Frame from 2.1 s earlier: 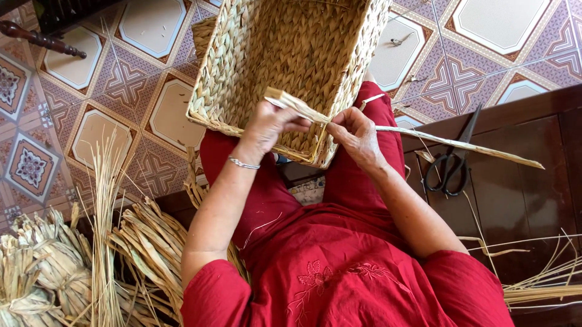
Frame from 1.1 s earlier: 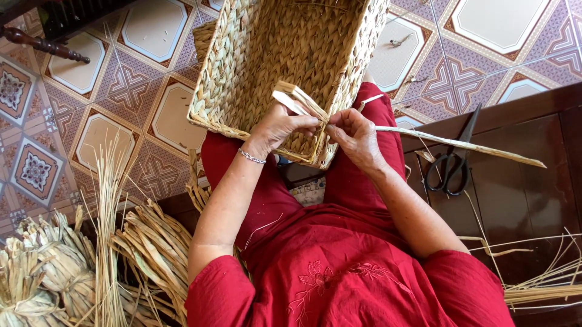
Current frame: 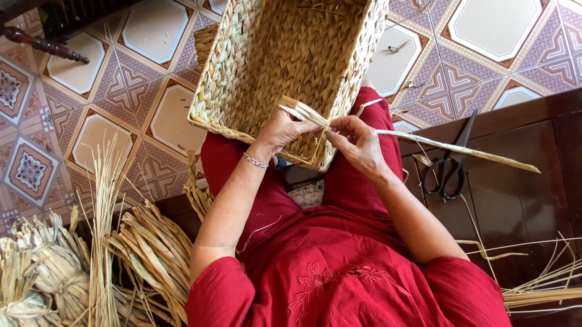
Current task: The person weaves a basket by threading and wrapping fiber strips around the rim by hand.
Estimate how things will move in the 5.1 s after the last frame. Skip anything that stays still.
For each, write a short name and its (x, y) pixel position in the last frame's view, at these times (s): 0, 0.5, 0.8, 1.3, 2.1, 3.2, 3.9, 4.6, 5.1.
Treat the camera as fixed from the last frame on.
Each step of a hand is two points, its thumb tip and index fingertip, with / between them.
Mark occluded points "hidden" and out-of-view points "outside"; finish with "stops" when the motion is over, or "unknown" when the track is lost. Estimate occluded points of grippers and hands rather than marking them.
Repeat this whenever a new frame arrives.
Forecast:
flat dried fiber strip: (300, 107) (350, 149) (367, 173) (366, 171) (345, 214) (278, 100) (297, 92) (312, 106) (363, 177)
left hand: (321, 124)/(320, 116) (321, 129)/(321, 118) (321, 130)/(328, 120) (323, 124)/(324, 118) (326, 128)/(317, 131) (249, 80)/(259, 92) (316, 131)/(312, 122) (321, 125)/(321, 123) (321, 139)/(321, 124)
right hand: (330, 134)/(332, 128) (389, 176)/(386, 181) (408, 218)/(410, 220) (353, 151)/(347, 142) (336, 156)/(338, 163) (324, 133)/(331, 130) (326, 136)/(329, 131) (341, 146)/(339, 148) (406, 218)/(407, 216)

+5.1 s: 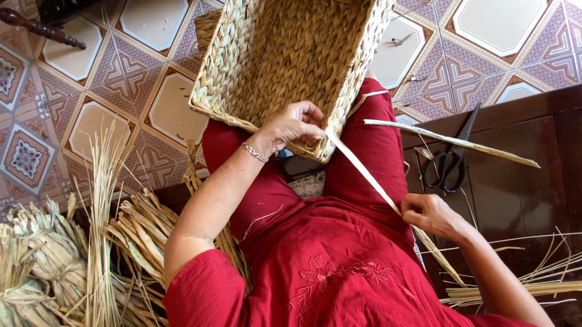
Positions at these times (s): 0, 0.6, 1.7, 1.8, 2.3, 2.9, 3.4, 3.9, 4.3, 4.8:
flat dried fiber strip: (364, 173) (365, 179) (263, 90) (265, 94) (286, 95) (302, 97) (302, 108) (357, 174) (357, 173) (364, 189)
left hand: (323, 132)/(323, 117) (322, 136)/(318, 129) (267, 87)/(233, 65) (260, 81)/(206, 52) (274, 84)/(281, 94) (317, 129)/(314, 118) (319, 129)/(318, 120) (317, 144)/(321, 119) (319, 142)/(317, 137) (323, 144)/(317, 140)
right hand: (406, 214)/(407, 212) (337, 146)/(342, 152) (329, 131)/(334, 126) (327, 130)/(332, 126) (328, 129)/(333, 127) (327, 133)/(329, 128) (328, 137)/(332, 132) (399, 207)/(398, 209) (359, 178)/(357, 163) (339, 160)/(345, 163)

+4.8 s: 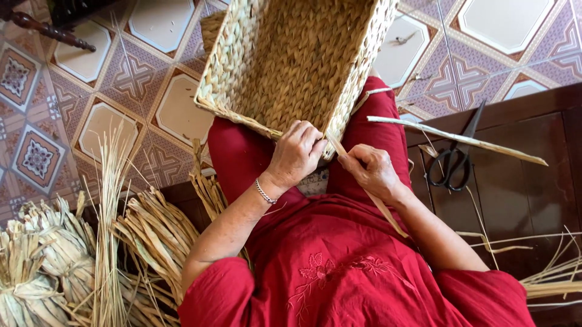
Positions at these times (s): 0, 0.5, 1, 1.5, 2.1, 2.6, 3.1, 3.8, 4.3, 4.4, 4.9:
flat dried fiber strip: (366, 186) (262, 101) (274, 95) (302, 115) (312, 107) (311, 110) (309, 110) (343, 158) (351, 173) (352, 173) (344, 173)
left hand: (326, 141)/(320, 137) (289, 113)/(292, 106) (267, 100)/(258, 81) (307, 125)/(307, 112) (323, 138)/(319, 127) (321, 138)/(317, 125) (321, 134)/(320, 121) (323, 145)/(324, 129) (322, 148)/(314, 144) (323, 143)/(315, 144) (324, 143)/(315, 143)
right hand: (341, 157)/(348, 160) (342, 129)/(344, 128) (328, 139)/(337, 133) (329, 141)/(337, 137) (327, 141)/(335, 136) (328, 146)/(331, 138) (327, 145)/(330, 136) (379, 183)/(379, 187) (382, 202)/(381, 189) (360, 186)/(355, 164) (332, 164)/(339, 172)

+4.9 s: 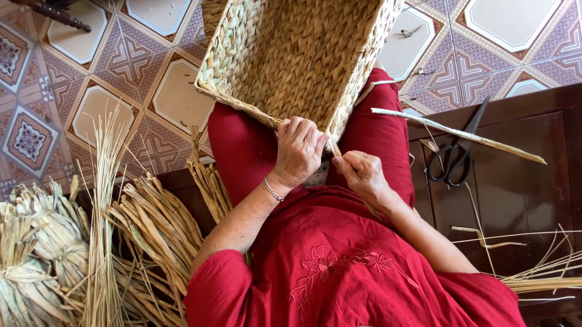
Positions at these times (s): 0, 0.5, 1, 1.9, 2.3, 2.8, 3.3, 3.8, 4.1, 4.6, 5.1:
flat dried fiber strip: (347, 168) (283, 147) (277, 104) (312, 116) (319, 109) (317, 119) (340, 143) (351, 163) (352, 166) (354, 174) (349, 168)
left hand: (329, 136)/(320, 136) (319, 134)/(319, 130) (283, 98)/(269, 77) (320, 131)/(314, 119) (325, 130)/(323, 119) (324, 133)/(323, 120) (318, 130)/(324, 122) (328, 127)/(321, 128) (338, 135)/(321, 133) (344, 132)/(331, 132) (279, 122)/(268, 116)
right hand: (336, 158)/(343, 167) (340, 160)/(335, 171) (333, 133)/(339, 131) (331, 133)/(337, 133) (332, 135)/(338, 131) (331, 141)/(339, 132) (372, 163)/(366, 162) (376, 193)/(376, 193) (367, 176)/(365, 158) (348, 166)/(352, 168) (331, 158)/(349, 120)

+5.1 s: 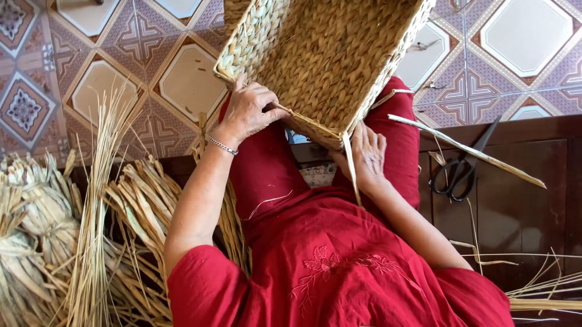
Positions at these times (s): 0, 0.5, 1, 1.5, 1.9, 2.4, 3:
woven rectangular basket: (323, 56) (312, 58) (310, 72) (316, 69) (313, 64) (312, 70) (303, 68)
flat dried fiber strip: (352, 168) (352, 168) (352, 168) (504, 47) (396, 84) (371, 68) (384, 53)
left hand: (286, 115)/(275, 108) (332, 111)/(315, 109) (340, 147)/(345, 127) (347, 145)/(350, 124) (387, 114)/(400, 89) (355, 60)/(358, 48) (393, 76)/(395, 68)
right hand: (334, 156)/(357, 120) (377, 140)/(376, 124) (418, 108)/(445, 78) (457, 70)/(460, 61) (416, 84)/(418, 77) (415, 90)/(422, 77) (404, 93)/(419, 90)

